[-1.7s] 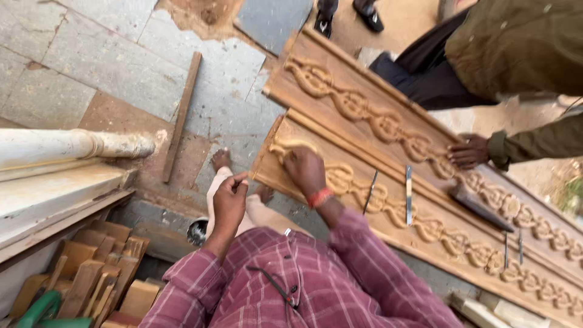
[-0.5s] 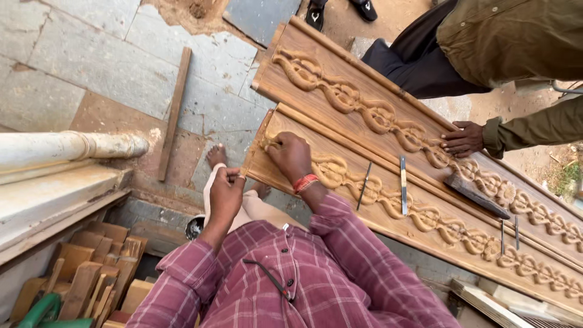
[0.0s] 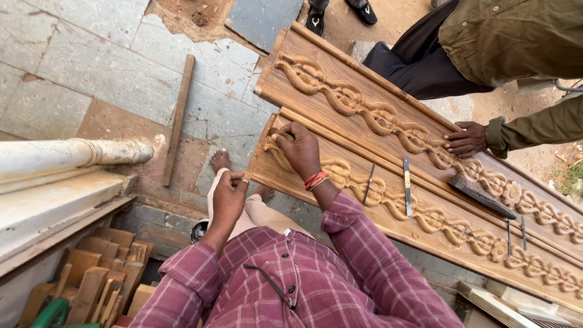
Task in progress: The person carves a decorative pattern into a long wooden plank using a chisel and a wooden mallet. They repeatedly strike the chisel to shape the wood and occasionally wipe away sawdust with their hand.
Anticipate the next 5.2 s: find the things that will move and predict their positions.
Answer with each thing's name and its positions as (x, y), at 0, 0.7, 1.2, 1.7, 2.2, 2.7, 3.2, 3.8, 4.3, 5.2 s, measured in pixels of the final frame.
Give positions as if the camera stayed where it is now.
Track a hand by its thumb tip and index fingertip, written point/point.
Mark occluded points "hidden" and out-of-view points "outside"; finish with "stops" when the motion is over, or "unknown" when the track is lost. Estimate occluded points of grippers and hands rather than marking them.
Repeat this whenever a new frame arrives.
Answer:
small folded piece of sandpaper: (280, 133) (273, 132) (294, 138) (312, 143) (323, 143) (306, 140) (320, 160) (320, 145) (323, 141) (317, 124)
left hand: (245, 180)/(241, 175) (247, 179)/(245, 174) (248, 178)/(247, 174) (248, 179)/(248, 177) (250, 181)/(250, 177) (251, 179)/(250, 175) (253, 175)/(252, 170) (247, 164)/(250, 161) (251, 147)/(254, 146) (272, 139)/(275, 138)
right hand: (270, 138)/(279, 138) (270, 139)/(280, 139) (284, 117)/(287, 117) (309, 147)/(319, 147) (310, 143)/(322, 142) (305, 145)/(314, 143) (314, 151)/(319, 156) (316, 143)/(323, 149) (317, 142)/(323, 144) (320, 128)/(324, 128)

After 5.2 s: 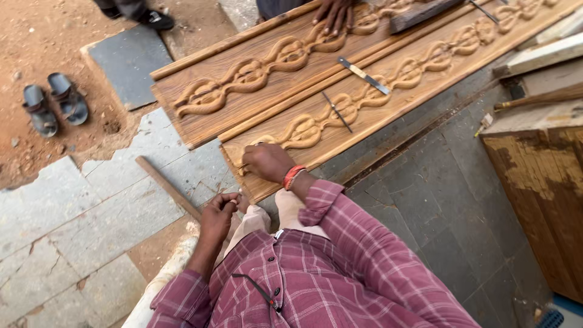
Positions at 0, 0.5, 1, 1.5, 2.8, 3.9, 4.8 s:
small folded piece of sandpaper: (245, 165) (246, 178) (252, 172) hidden hidden hidden (231, 168)
left hand: (233, 202)/(236, 197) (244, 200)/(243, 189) (244, 180)/(246, 175) (246, 182)/(250, 175) (238, 159)/(241, 153) (237, 168)/(229, 169) (229, 173)/(229, 168)
right hand: (250, 165)/(253, 162) (261, 176)/(256, 174) (289, 172)/(292, 165) (286, 169)/(291, 155) stops

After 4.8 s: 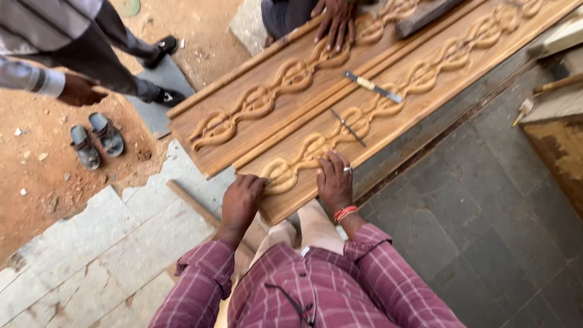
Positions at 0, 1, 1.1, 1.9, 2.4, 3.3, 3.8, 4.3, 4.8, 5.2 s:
small folded piece of sandpaper: (265, 182) (278, 192) (287, 187) (279, 193) (293, 184) (317, 169) (313, 166) (309, 163) (299, 163) (297, 164)
left hand: (263, 187)/(263, 182) (280, 193)/(278, 190) (280, 192)/(280, 189) (280, 193)/(279, 190) (258, 181)/(258, 179) (265, 167)/(270, 166) (263, 204)/(263, 202) (266, 199)/(254, 178) (267, 201)/(260, 185) (265, 201)/(258, 185)
right hand: (320, 172)/(321, 160) (320, 174)/(320, 161) (319, 175)/(319, 161) (320, 174)/(320, 161) (320, 173)/(320, 159) (328, 159)/(321, 152) (277, 194)/(280, 192) (310, 166)/(312, 161) (297, 167)/(304, 166) (296, 159)/(300, 155)

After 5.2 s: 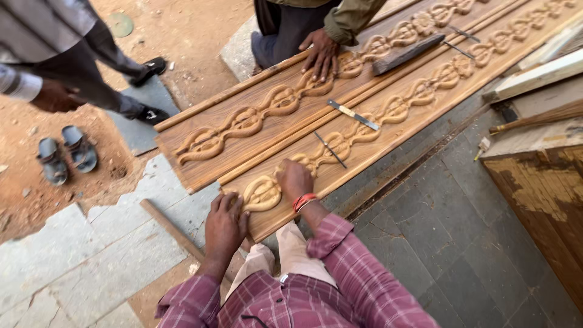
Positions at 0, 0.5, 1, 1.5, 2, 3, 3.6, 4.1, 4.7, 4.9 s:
small folded piece of sandpaper: (281, 177) (279, 177) (281, 175) (283, 173) (290, 171) (304, 167) hidden hidden (296, 189) (289, 183)
left hand: (248, 212)/(241, 197) (250, 213)/(243, 198) (251, 214)/(243, 199) (250, 213)/(244, 198) (250, 213)/(244, 198) (251, 215)/(238, 206) (251, 212)/(242, 202) (252, 210)/(241, 201) (215, 208)/(243, 200) (230, 211)/(246, 203)
right hand: (279, 172)/(284, 169) (278, 173)/(289, 173) (288, 167)/(293, 175) (288, 166)/(297, 158) (303, 149)/(311, 153) (298, 166)/(306, 169) (293, 179)/(290, 178) (283, 183)/(282, 183) (299, 184)/(300, 180) (288, 184)/(289, 180)

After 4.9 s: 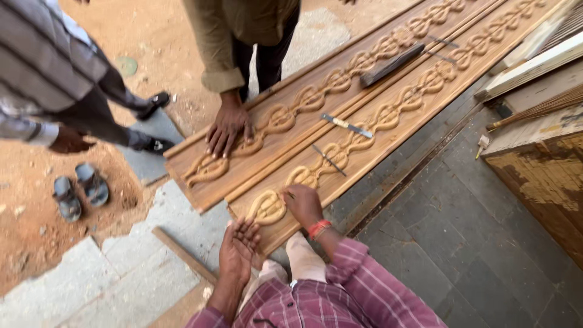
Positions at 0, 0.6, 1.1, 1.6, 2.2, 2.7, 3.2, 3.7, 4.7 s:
small folded piece of sandpaper: (284, 194) hidden hidden hidden (263, 213) (263, 210) (263, 208) (263, 205) (288, 236)
left hand: (228, 224)/(244, 216) (237, 232)/(241, 227) (237, 233)/(242, 227) (236, 234)/(240, 228) (263, 221)/(252, 205) (258, 222)/(253, 207) (258, 219)/(253, 203) (258, 219)/(253, 204) (285, 231)/(286, 217)
right hand: (283, 195)/(284, 191) (271, 205)/(270, 202) (264, 205)/(263, 205) (265, 212)/(263, 215) (281, 204)/(277, 202) (283, 201)/(279, 201) (280, 200)/(277, 201) (279, 201)/(278, 200) (292, 235)/(290, 230)

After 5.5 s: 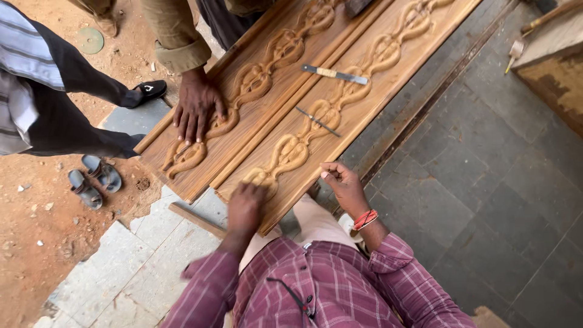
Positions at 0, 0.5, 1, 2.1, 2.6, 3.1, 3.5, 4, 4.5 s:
small folded piece of sandpaper: hidden hidden hidden hidden hidden (262, 218) (244, 185) (258, 173) (283, 172)
thin dark metal chisel: (318, 121) (318, 121) (318, 121) (318, 121) (318, 121) (318, 121) (318, 121) (302, 154) (318, 174)
left hand: (263, 195)/(265, 191) (270, 200)/(269, 198) (277, 195)/(273, 194) (272, 181)/(268, 180) (266, 197)/(263, 197) (264, 214)/(256, 216) (244, 190)/(243, 186) (259, 178)/(256, 178) (334, 180)/(331, 173)
right hand: (324, 174)/(322, 167) (326, 191)/(323, 183) (379, 148)/(371, 143) (316, 166)/(323, 154) (316, 160)/(323, 148) (319, 158)/(327, 149) (332, 177)/(330, 173) (315, 166)/(316, 156) (342, 173)/(338, 178)

